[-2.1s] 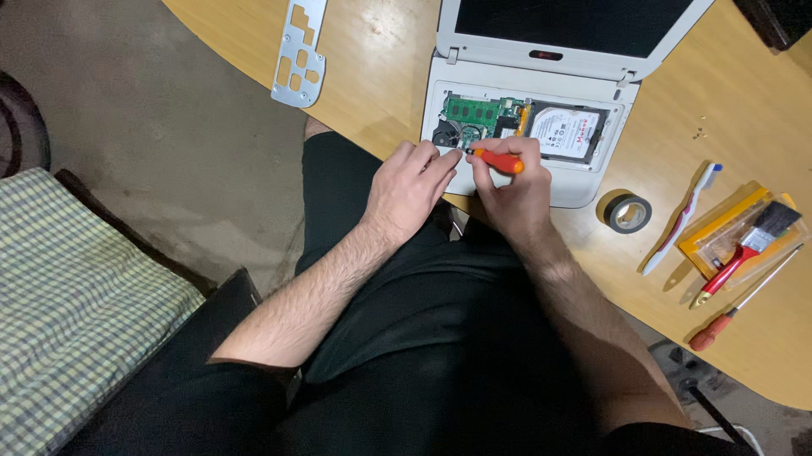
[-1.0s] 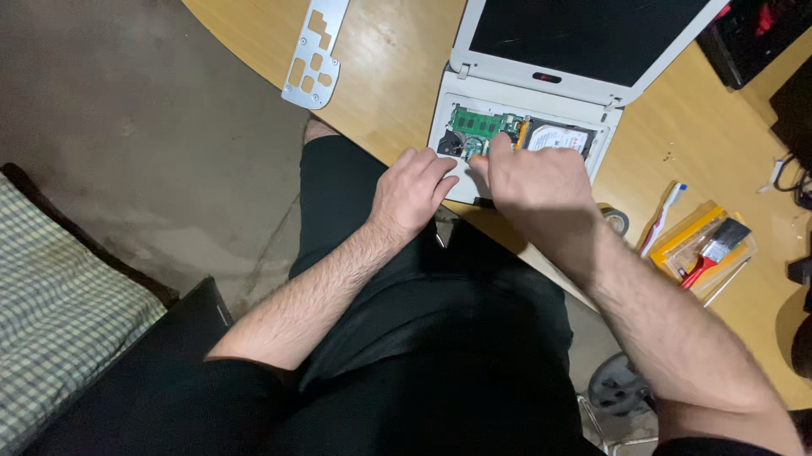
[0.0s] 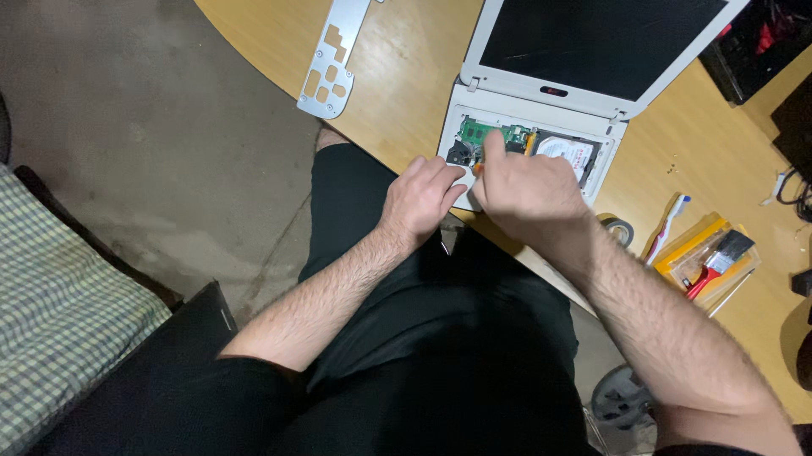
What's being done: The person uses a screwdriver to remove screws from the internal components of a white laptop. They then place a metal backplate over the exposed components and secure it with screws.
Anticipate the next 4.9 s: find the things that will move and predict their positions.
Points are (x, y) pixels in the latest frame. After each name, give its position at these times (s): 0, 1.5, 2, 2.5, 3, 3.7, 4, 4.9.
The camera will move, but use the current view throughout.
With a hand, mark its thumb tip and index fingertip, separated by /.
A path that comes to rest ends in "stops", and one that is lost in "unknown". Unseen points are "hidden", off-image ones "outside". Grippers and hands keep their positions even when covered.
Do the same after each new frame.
orange-handled screwdriver: (480, 167) hidden (482, 168) (484, 168) (487, 168) (494, 164) (522, 191) (529, 242)
left hand: (466, 184)/(459, 175) (467, 187)/(461, 176) (467, 185)/(461, 175) (466, 185)/(461, 176) (468, 186)/(461, 177) (465, 185)/(461, 175) (472, 192)/(469, 171) (509, 235)/(508, 239)
right hand: (482, 174)/(500, 166) (487, 158)/(510, 163) (480, 157)/(503, 162) (489, 154)/(514, 173) (485, 174)/(498, 163) (495, 153)/(517, 177) (532, 183)/(536, 206) (501, 247)/(505, 233)

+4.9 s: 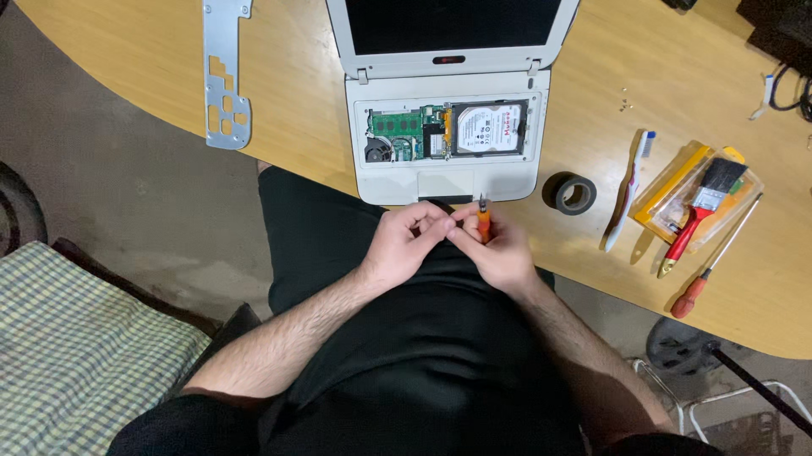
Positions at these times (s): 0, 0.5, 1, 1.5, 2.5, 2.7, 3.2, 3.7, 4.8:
orange-handled screwdriver: (483, 222) (489, 237) (608, 220) (620, 224) (548, 251) (549, 253) (556, 246) (568, 254) (628, 212)
left hand: (448, 223)/(448, 227) (463, 227)/(469, 236) (437, 234)/(436, 233) (430, 219)/(419, 227) (518, 173)/(534, 159) (521, 171)/(533, 158) (516, 198)/(527, 169) (501, 248)/(507, 230) (562, 213)/(587, 156)
right hand: (454, 233)/(456, 217) (474, 233)/(473, 227) (600, 218)/(612, 224) (602, 220)/(620, 216) (532, 241)/(538, 237) (541, 251)/(553, 238) (554, 248)/(556, 238) (569, 257)/(558, 247) (611, 201)/(625, 204)

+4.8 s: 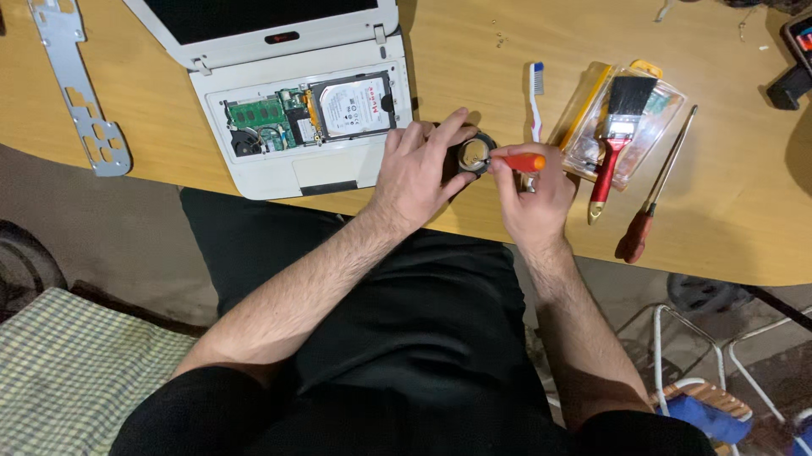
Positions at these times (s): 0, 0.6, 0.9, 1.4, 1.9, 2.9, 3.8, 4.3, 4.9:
orange-handled screwdriver: (518, 162) (536, 154) (547, 148) (547, 146) (545, 149) (524, 151) (423, 46) (412, 49) (392, 48)
left hand: (470, 175)/(465, 108) (472, 174)/(476, 121) (482, 167)/(482, 148) (487, 161)/(479, 152) (482, 158)/(474, 160) (466, 157)/(457, 159) (420, 135)/(386, 84) (419, 135)/(386, 83) (421, 135)/(388, 76)
right hand: (497, 153)/(513, 153) (518, 149)/(532, 147) (545, 141)/(547, 139) (545, 139)/(548, 135) (539, 141)/(547, 140) (501, 149)/(516, 146) (409, 42)/(420, 39) (396, 48)/(408, 43) (386, 60)/(378, 26)

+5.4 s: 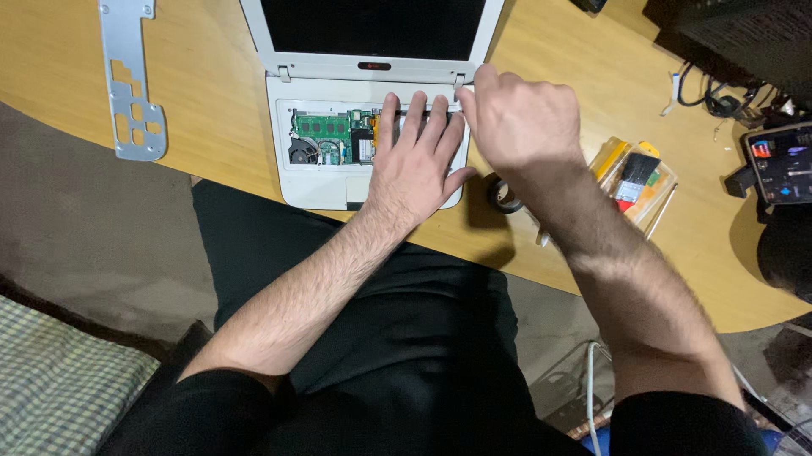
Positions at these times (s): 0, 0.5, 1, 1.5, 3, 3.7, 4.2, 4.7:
orange-handled screwdriver: (469, 91) (472, 110) (472, 107) (475, 105) (471, 107) hidden hidden hidden
left hand: (472, 171)/(458, 115) (474, 170)/(456, 117) (472, 176)/(457, 121) (468, 180)/(457, 120) (469, 178)/(457, 119) (433, 188)/(422, 146) (340, 196)/(292, 138) (341, 197)/(293, 138)
right hand: (460, 88)/(495, 96) (473, 110)/(503, 97) (473, 106)/(495, 105) (470, 103)/(499, 102) (482, 101)/(498, 99) (464, 96)/(485, 98) (471, 105)/(492, 111) (476, 108)/(498, 121)

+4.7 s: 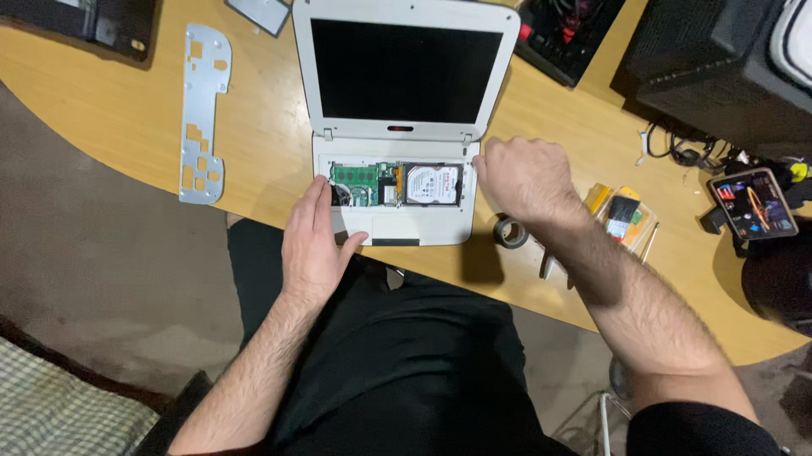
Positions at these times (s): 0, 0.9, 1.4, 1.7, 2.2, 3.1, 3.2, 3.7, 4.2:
black-edged metal backplate: (260, 11) (260, 11) (260, 11) (260, 11) (260, 11) outside outside (198, 161) (423, 347)
left hand: (366, 236)/(328, 185) (365, 235)/(328, 185) (366, 235)/(327, 188) (364, 234)/(326, 185) (357, 221)/(328, 186) (291, 31)/(260, 11) (287, 29)/outside (198, 213)/(197, 230) (332, 293)/(325, 289)
right hand: (482, 160)/(499, 170) (477, 156)/(485, 161) (473, 152)/(483, 156) (477, 151)/(485, 155) (522, 167)/(515, 149) (433, 280)/(432, 276) (429, 278)/(426, 273) (433, 289)/(428, 259) (473, 291)/(486, 270)

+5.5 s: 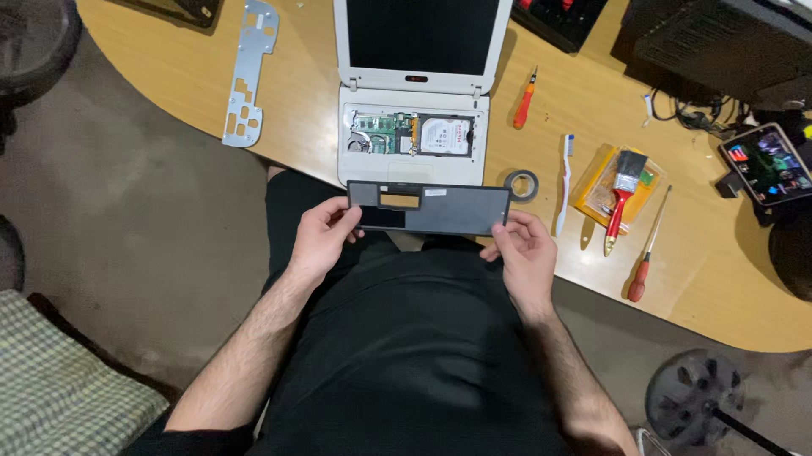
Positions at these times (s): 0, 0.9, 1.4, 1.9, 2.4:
black-edged metal backplate: (428, 209) (394, 163) (404, 48) outside outside
left hand: (357, 211)/(364, 207) (350, 179)/(346, 153) (356, 169)/(348, 159) (348, 153)/(345, 142) (345, 151)/(340, 133)
right hand: (498, 227)/(505, 214) (465, 222)/(456, 186) (473, 177)/(489, 153) (461, 167)/(473, 132) (462, 166)/(468, 145)

